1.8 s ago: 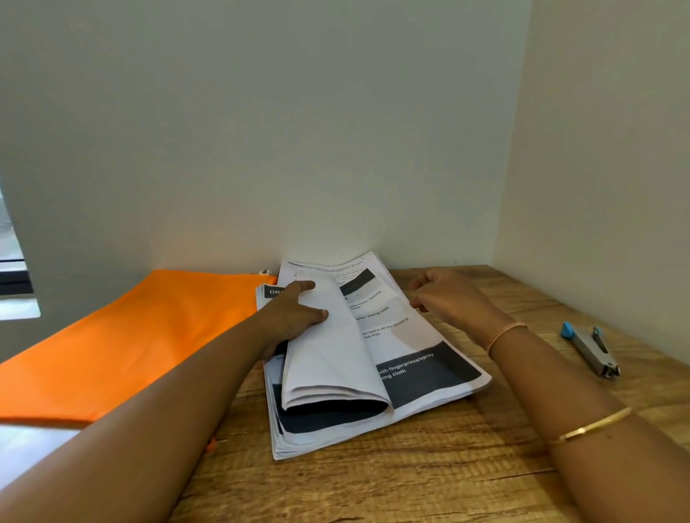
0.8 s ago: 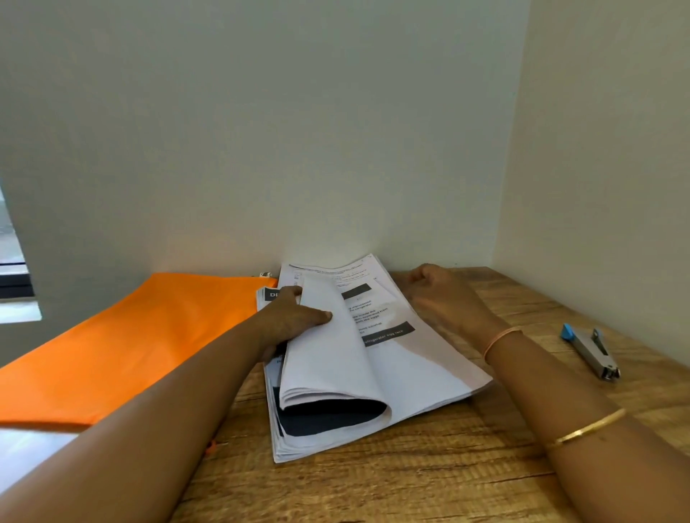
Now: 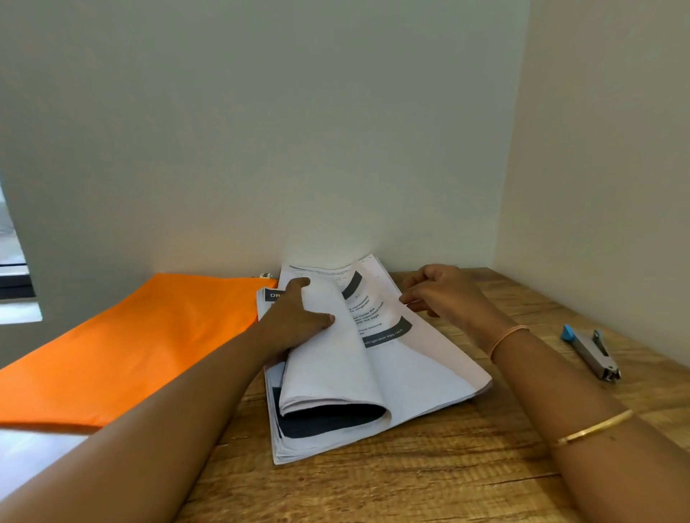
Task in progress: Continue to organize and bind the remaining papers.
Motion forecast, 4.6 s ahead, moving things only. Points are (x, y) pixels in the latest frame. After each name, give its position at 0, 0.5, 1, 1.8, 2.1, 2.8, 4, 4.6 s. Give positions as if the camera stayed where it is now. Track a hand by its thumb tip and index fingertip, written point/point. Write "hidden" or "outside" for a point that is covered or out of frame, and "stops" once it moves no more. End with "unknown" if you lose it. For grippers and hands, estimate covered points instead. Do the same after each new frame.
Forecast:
left hand: (335, 315)/(311, 277) (339, 322)/(344, 315) (314, 316)/(332, 313) (340, 324)/(333, 319) (341, 324)/(333, 319) (342, 326)/(337, 300) (337, 320)/(334, 323) (339, 323)/(335, 319)
right hand: (415, 294)/(404, 290) (405, 287)/(392, 282) (368, 338)/(344, 331) (417, 306)/(407, 303) (417, 306)/(410, 306) (408, 283)/(396, 277) (417, 298)/(404, 303) (416, 300)/(398, 297)

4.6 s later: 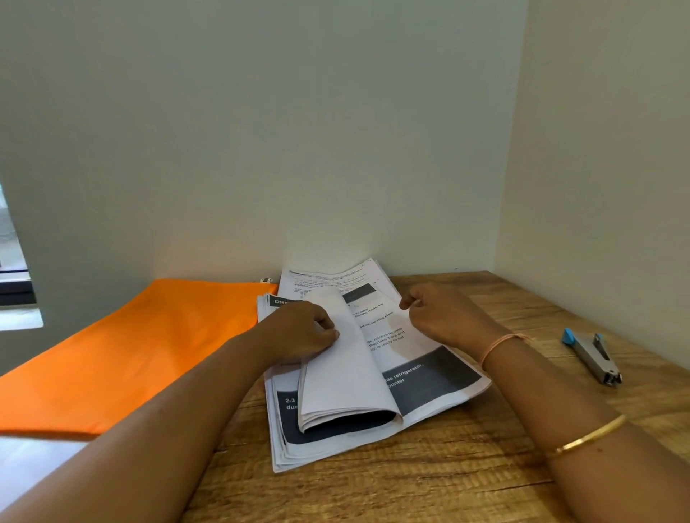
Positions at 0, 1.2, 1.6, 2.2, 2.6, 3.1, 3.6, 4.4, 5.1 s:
left hand: (338, 328)/(334, 324) (332, 312)/(349, 319) (345, 332)/(345, 321) (348, 333)/(380, 318) (345, 337)/(378, 327) (340, 335)/(359, 318) (342, 332)/(351, 318) (344, 338)/(360, 314) (336, 319)/(313, 280)
right hand: (416, 305)/(397, 302) (360, 326)/(345, 316) (395, 305)/(383, 311) (403, 305)/(397, 308) (405, 304)/(398, 311) (409, 292)/(397, 294) (411, 302)/(401, 303) (398, 295)/(391, 301) (354, 310)/(334, 327)

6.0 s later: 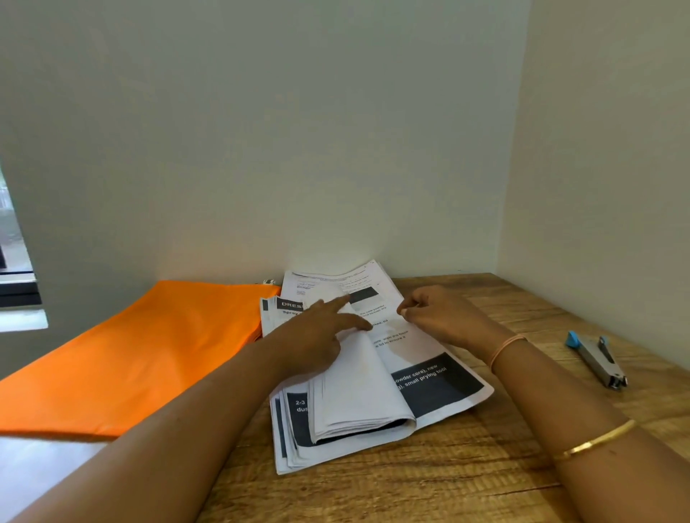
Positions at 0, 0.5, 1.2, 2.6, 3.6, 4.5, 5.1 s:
left hand: (340, 335)/(375, 317) (332, 336)/(354, 320) (333, 336)/(355, 319) (345, 320)/(344, 300) (342, 334)/(346, 311) (344, 336)/(368, 315) (342, 328)/(357, 314)
right hand: (403, 306)/(394, 307) (411, 308)/(405, 314) (414, 310)/(409, 314) (360, 316)/(350, 323) (412, 305)/(405, 308) (418, 305)/(409, 314) (413, 258)/(392, 279)

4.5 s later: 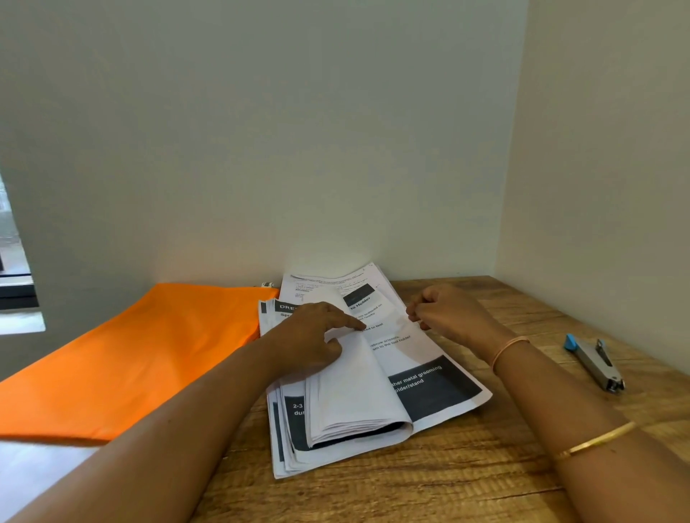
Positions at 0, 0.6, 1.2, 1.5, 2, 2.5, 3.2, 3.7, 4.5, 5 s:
stack of printed sheets with black bands: (363, 374) (363, 373) (363, 375) (363, 375) (363, 372) (340, 376) (361, 364) (366, 321) (366, 245) (367, 245)
left hand: (343, 339)/(367, 318) (341, 331)/(356, 317) (336, 325)/(320, 295) (339, 325)/(329, 302) (344, 332)/(356, 305) (352, 297)/(325, 284) (366, 269)/(350, 276) (328, 302)/(301, 267) (306, 251)/(284, 215) (323, 254)/(318, 244)
right hand: (416, 308)/(407, 316) (411, 261)/(390, 282) (387, 288)/(376, 300) (423, 306)/(419, 313) (424, 304)/(418, 313) (358, 306)/(350, 321) (400, 290)/(387, 310) (418, 308)/(405, 286) (425, 257)/(428, 237) (421, 249)/(425, 237)

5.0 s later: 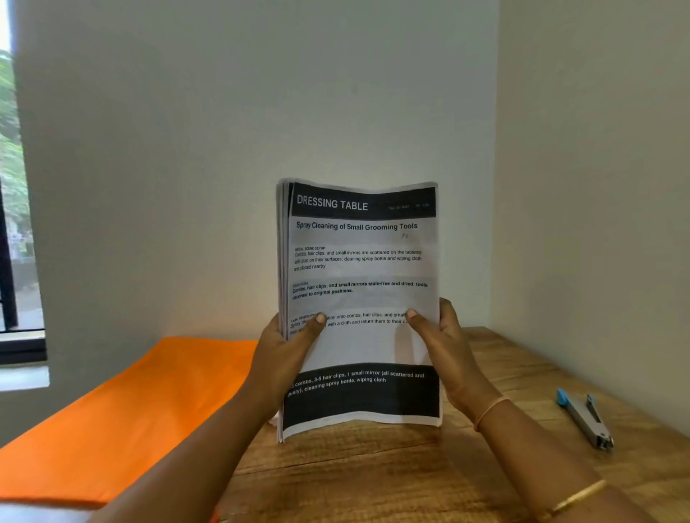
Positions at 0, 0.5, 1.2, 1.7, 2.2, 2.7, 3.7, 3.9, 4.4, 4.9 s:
stack of printed sheets with black bands: (361, 305) (337, 310) (338, 307) (365, 298) (362, 322) (358, 323) (339, 291) (356, 296) (367, 295) (366, 277)
left hand: (322, 315)/(318, 305) (294, 314)/(300, 313) (282, 318)/(276, 305) (288, 337)/(283, 320) (294, 361)/(291, 343) (283, 341)/(289, 333) (325, 327)/(324, 316) (346, 345)/(345, 333) (304, 345)/(295, 329) (322, 354)/(316, 326)
right hand: (411, 309)/(415, 296) (407, 319)/(435, 293) (417, 333)/(409, 323) (454, 300)/(444, 296) (440, 332)/(439, 329) (447, 342)/(439, 336) (378, 330)/(361, 338) (394, 337)/(379, 332) (428, 319)/(413, 318) (422, 314)/(413, 323)

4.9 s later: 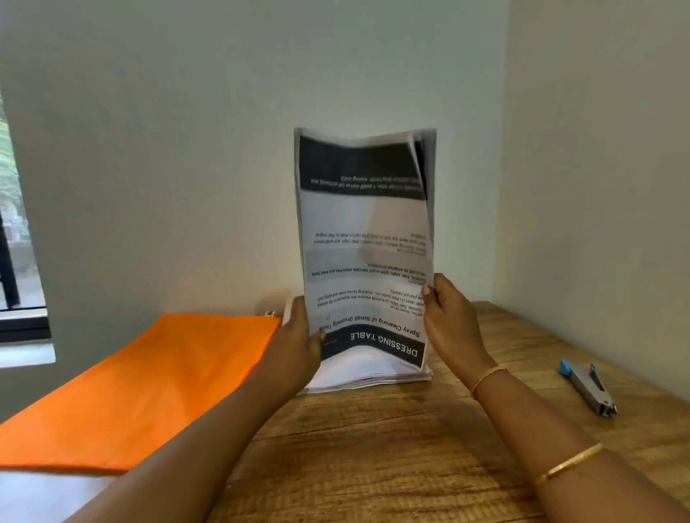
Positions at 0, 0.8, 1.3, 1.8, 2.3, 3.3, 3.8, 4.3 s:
stack of printed sheets with black bands: (368, 248) (355, 284) (330, 298) (338, 285) (358, 281) (364, 292) (358, 296) (365, 258)
left hand: (324, 326)/(317, 299) (304, 338)/(313, 317) (306, 323)/(314, 311) (297, 305)/(292, 291) (293, 316)/(278, 301) (296, 362)/(304, 341) (287, 322)/(289, 325) (340, 311)/(339, 311)
right hand: (424, 286)/(416, 294) (424, 314)/(412, 306) (417, 305)/(411, 309) (394, 318)/(387, 309) (439, 288)/(431, 290) (444, 306)/(436, 299) (434, 310)/(432, 314) (388, 297)/(374, 299)

